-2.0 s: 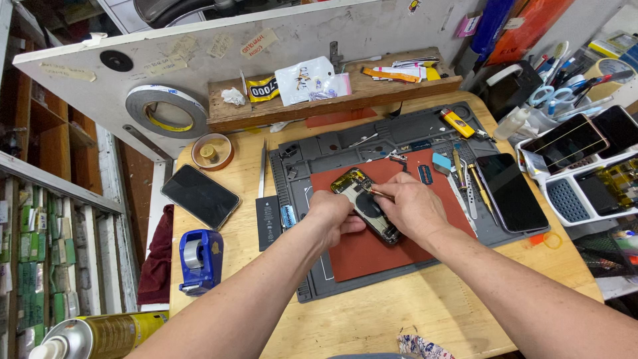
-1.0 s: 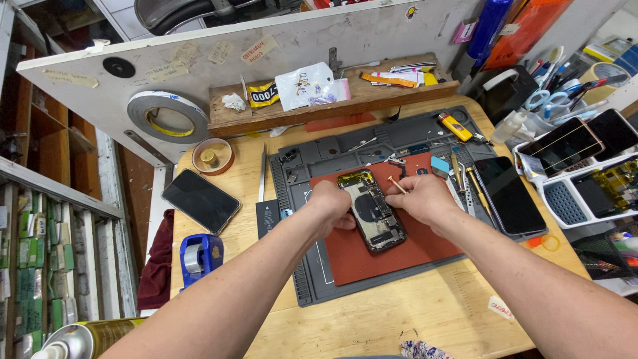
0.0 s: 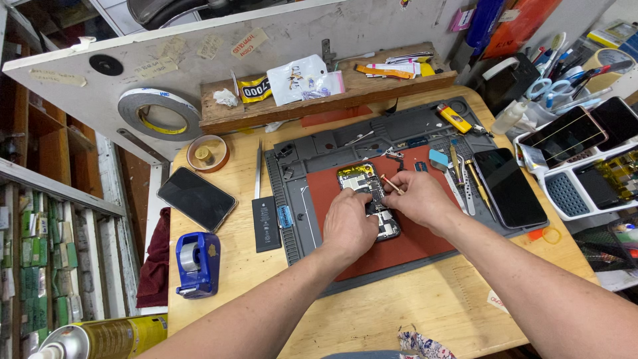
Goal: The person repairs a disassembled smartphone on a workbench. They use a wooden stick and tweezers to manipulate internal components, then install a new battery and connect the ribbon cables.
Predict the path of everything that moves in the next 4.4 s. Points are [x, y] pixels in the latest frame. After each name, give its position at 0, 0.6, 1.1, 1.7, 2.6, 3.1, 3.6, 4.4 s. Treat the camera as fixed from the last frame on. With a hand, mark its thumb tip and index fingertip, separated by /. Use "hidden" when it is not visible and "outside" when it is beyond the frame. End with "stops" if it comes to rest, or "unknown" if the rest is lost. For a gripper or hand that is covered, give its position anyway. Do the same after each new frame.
thin wooden-colored stick tool: [392, 184] [396, 184] [393, 193] [396, 191] [390, 187] [416, 173] [433, 180] [433, 180]
left hand: [372, 221]/[367, 198] [374, 200]/[375, 200] [373, 200]/[374, 203] [375, 197]/[373, 205] [345, 196]/[341, 189] [349, 194]/[350, 197] stops
right hand: [384, 202]/[387, 195] [388, 200]/[386, 193] [384, 210]/[385, 192] [389, 203]/[383, 191] [379, 198]/[386, 192] [413, 177]/[416, 174] [378, 192]/[383, 186] [378, 194]/[378, 190]

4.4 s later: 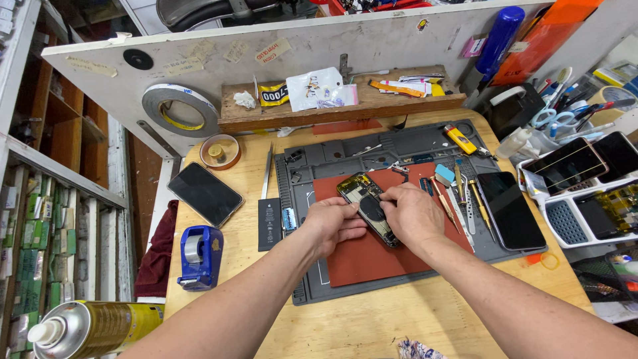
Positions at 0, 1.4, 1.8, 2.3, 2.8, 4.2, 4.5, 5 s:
phone logic board: hidden [377, 190] [377, 190] [386, 192] [383, 194] [403, 189] [402, 187] [398, 185]
left hand: [355, 204]/[356, 206] [371, 202]/[367, 196] [379, 200]/[375, 194] [378, 215]/[374, 197] [372, 210]/[373, 203] [375, 196]/[373, 192] [377, 195]/[374, 189] [384, 198]/[373, 186]
right hand: [384, 204]/[385, 200] [385, 199]/[380, 197] [384, 201]/[380, 197] [389, 208]/[381, 195] [381, 210]/[389, 194] [406, 191]/[406, 192] [408, 191]/[404, 190] [406, 190]/[399, 188]

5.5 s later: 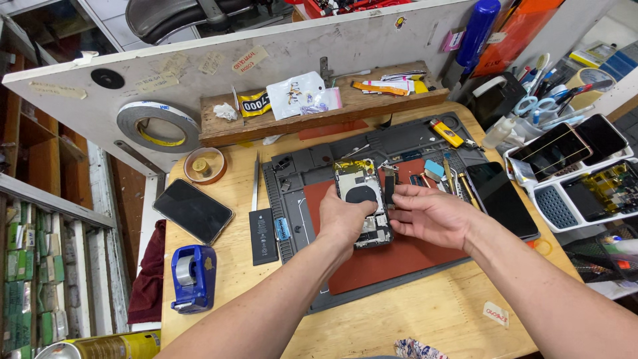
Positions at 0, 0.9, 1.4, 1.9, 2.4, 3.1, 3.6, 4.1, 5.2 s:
phone logic board: [390, 188] [388, 191] [379, 190] [370, 203] stops
left hand: [376, 204]/[359, 187] [366, 224]/[371, 208] [369, 229]/[370, 216] [370, 230]/[374, 219] [371, 232]/[373, 221] [370, 232]/[373, 223] [374, 231]/[375, 222] [381, 215]/[374, 224] [367, 219]/[369, 219]
right hand: [398, 195]/[388, 191] [392, 197]/[396, 196] [385, 190]/[384, 190] [377, 200]/[378, 201] [378, 199]/[379, 200] [378, 200]/[377, 200] [378, 199]/[378, 200] [377, 202]/[377, 200] [383, 204]/[377, 202]

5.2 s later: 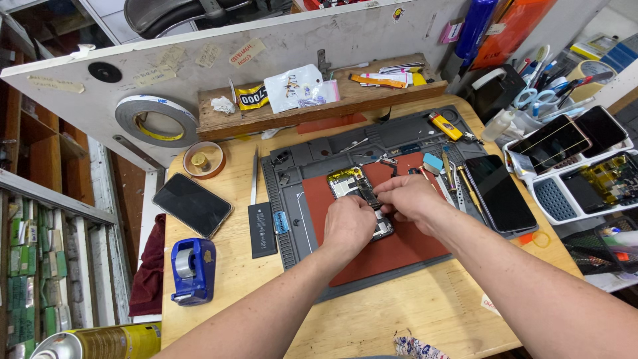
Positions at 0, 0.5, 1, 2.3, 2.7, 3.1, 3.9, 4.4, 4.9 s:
left hand: [365, 211]/[367, 211] [368, 206]/[365, 215] [360, 211]/[360, 219] [353, 193]/[354, 185] [358, 195]/[355, 194] [357, 196]/[356, 192] [363, 199]/[358, 195] stops
right hand: [381, 197]/[375, 195] [374, 202]/[372, 199] [382, 183]/[371, 175] [382, 210]/[376, 204] [368, 212]/[371, 203] [362, 212]/[373, 200] [366, 212]/[374, 199] [368, 212]/[379, 202] [375, 208]/[381, 198]

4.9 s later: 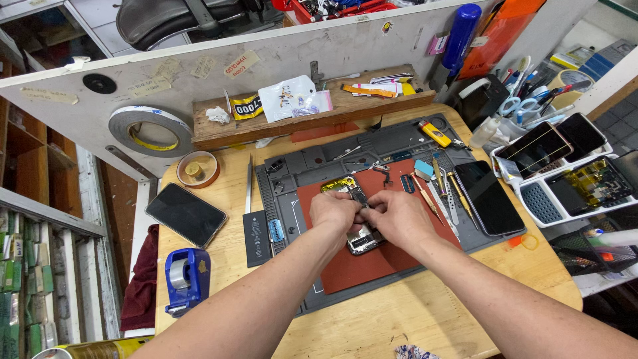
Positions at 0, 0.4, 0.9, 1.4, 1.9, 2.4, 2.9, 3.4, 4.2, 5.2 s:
metal tweezers: [451, 201] [451, 201] [451, 201] [451, 201] [451, 201] [451, 201] [451, 201] [451, 201] [451, 201] [452, 186]
left hand: [358, 206]/[351, 201] [357, 205]/[350, 202] [357, 204]/[351, 201] [361, 206]/[350, 203] [368, 215]/[353, 199] [368, 215]/[353, 200] [366, 217]/[360, 204] [356, 224]/[355, 202] [361, 229]/[357, 202] [362, 223]/[368, 212]
right hand: [367, 215]/[373, 205] [383, 218]/[374, 210] [388, 224]/[375, 217] [386, 234]/[373, 218] [387, 234]/[373, 218] [388, 234]/[374, 217] [382, 214]/[377, 208] [370, 208]/[371, 203] [373, 220]/[371, 216] [450, 184]/[453, 180]

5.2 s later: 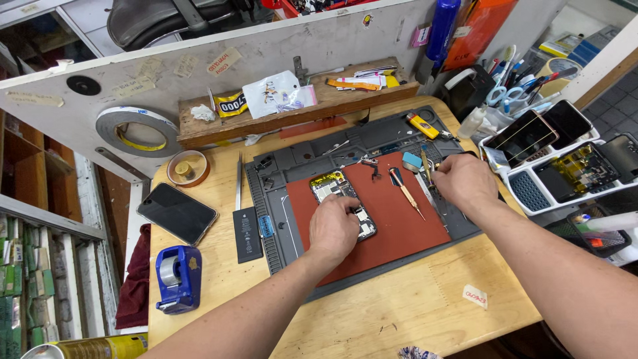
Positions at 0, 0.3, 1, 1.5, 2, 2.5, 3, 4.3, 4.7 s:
metal tweezers: [436, 176] [434, 172] [384, 202] [374, 203] [376, 205] [379, 209] [379, 208] [375, 204] [375, 205]
left hand: [350, 216]/[356, 204] [352, 216]/[356, 211] [354, 226]/[360, 217] [351, 229]/[357, 217] [351, 227]/[355, 215] [352, 216]/[352, 202] [348, 218]/[351, 204] [353, 211]/[355, 203] [348, 215]/[355, 204]
right hand: [438, 175]/[441, 171] [431, 182]/[441, 177] [379, 209]/[377, 197] [376, 210]/[378, 201] [374, 213]/[376, 206] [377, 216]/[377, 210] [378, 216]/[378, 209] [381, 210]/[375, 203] [382, 208]/[375, 203]

